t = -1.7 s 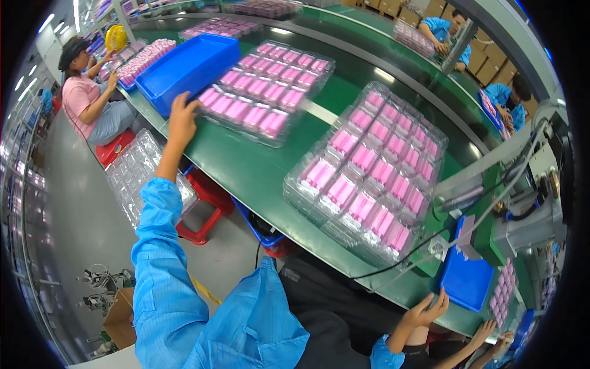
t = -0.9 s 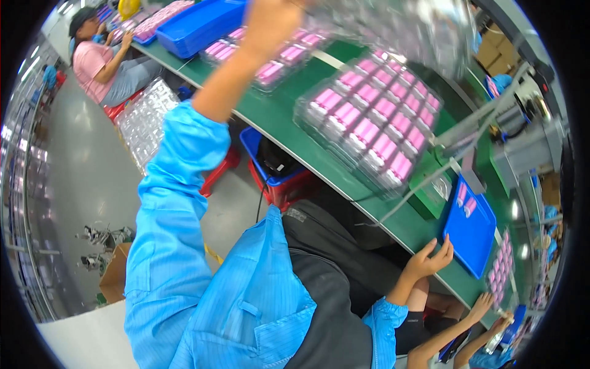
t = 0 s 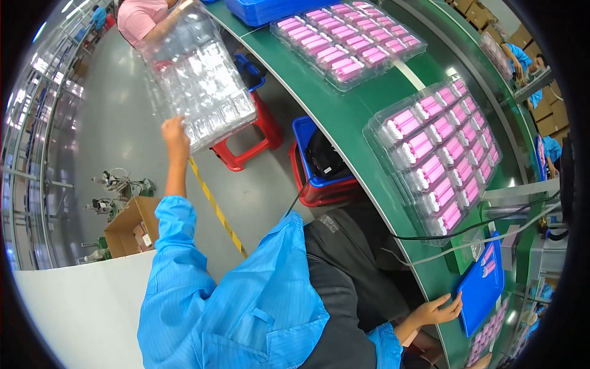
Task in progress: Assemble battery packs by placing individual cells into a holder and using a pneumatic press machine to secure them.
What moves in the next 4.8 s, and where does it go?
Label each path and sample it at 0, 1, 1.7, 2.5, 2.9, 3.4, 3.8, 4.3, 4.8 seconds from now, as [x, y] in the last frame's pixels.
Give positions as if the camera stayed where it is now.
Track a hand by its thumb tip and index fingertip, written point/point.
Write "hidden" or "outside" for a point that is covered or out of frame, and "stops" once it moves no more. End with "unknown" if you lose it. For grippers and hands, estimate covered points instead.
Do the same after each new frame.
empty clear plastic tray: [192, 81] [213, 75] stops
clear tray of pink batteries: [348, 42] [348, 42] [325, 57] [344, 34] stops
stack of clear trays of pink batteries: outside outside outside [376, 0] [374, 4] [394, 13] [398, 16] [418, 24] [375, 15]
left hand: [179, 126]/[180, 117] [290, 94]/[288, 75] [287, 123]/[277, 95] [375, 5]/[366, 6] [372, 10]/[353, 11] [401, 23]/[397, 24] [414, 35]/[412, 34] [412, 23]/[414, 23] outside
right hand: [452, 295]/[461, 292] [448, 301]/[458, 299] [445, 298]/[457, 295] [443, 299]/[453, 296] [436, 302]/[447, 298] [435, 304]/[446, 300] [440, 301]/[448, 297] stops

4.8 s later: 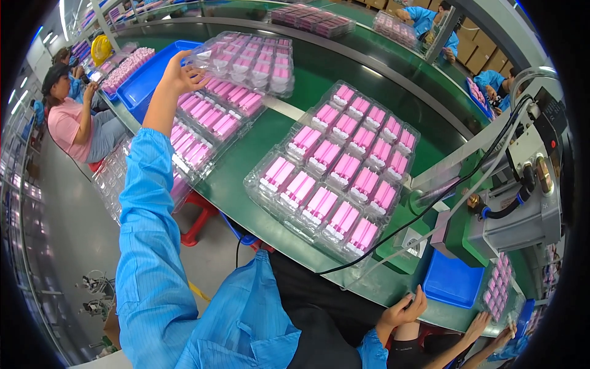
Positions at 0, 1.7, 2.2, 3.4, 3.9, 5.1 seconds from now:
stack of clear trays of pink batteries: [244, 63] [206, 99] [209, 102] [231, 91] [240, 82] [232, 80]
left hand: [195, 52]/[204, 63] [134, 101]/[139, 99] [128, 104]/[136, 103] [172, 109]/[147, 105] [199, 99]/[171, 95] [183, 105]/[157, 102]

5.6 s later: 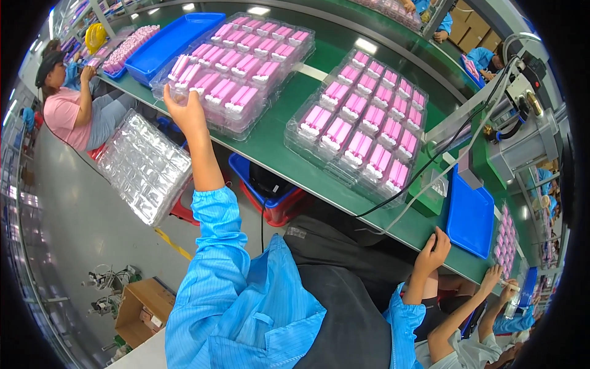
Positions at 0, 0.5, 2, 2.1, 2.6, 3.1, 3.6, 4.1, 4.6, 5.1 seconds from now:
left hand: [194, 90]/[169, 85] [175, 88]/[154, 89] [436, 182]/[429, 173] [434, 184]/[429, 176] [434, 183]/[434, 162] [408, 181]/[412, 156] [399, 144]/[405, 132] [437, 185]/[439, 172] stops
right hand: [434, 236]/[437, 229] [433, 233]/[435, 226] [448, 208]/[455, 198] [448, 193]/[456, 183] [438, 179]/[442, 169] [437, 185]/[440, 177] [438, 186]/[439, 179] [438, 184]/[440, 178] stops

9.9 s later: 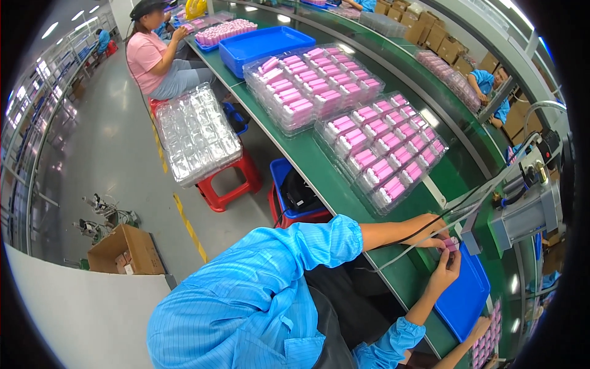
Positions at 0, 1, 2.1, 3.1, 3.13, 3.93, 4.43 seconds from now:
pink battery pack: [452, 244] [447, 248] [445, 241] [445, 240] [445, 240] [438, 246] [444, 240]

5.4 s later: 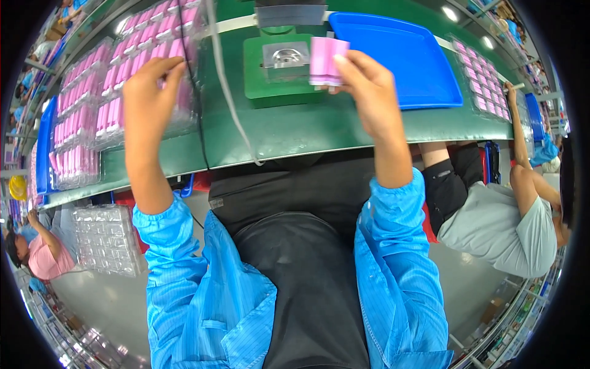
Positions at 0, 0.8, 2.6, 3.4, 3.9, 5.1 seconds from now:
pink battery pack: [328, 62] [396, 45] hidden hidden hidden hidden
pink battery pack: hidden [149, 66] [294, 47] [295, 49] [293, 48] [294, 159]
left hand: [192, 63]/[188, 58] [155, 81]/[144, 76] [293, 58]/[292, 45] [293, 59]/[292, 46] [293, 58]/[292, 45] [306, 181]/[288, 128]
right hand: [337, 60]/[328, 56] [367, 57]/[381, 33] [302, 57]/[302, 45] [300, 59]/[302, 46] [299, 58]/[302, 44] [305, 167]/[310, 125]

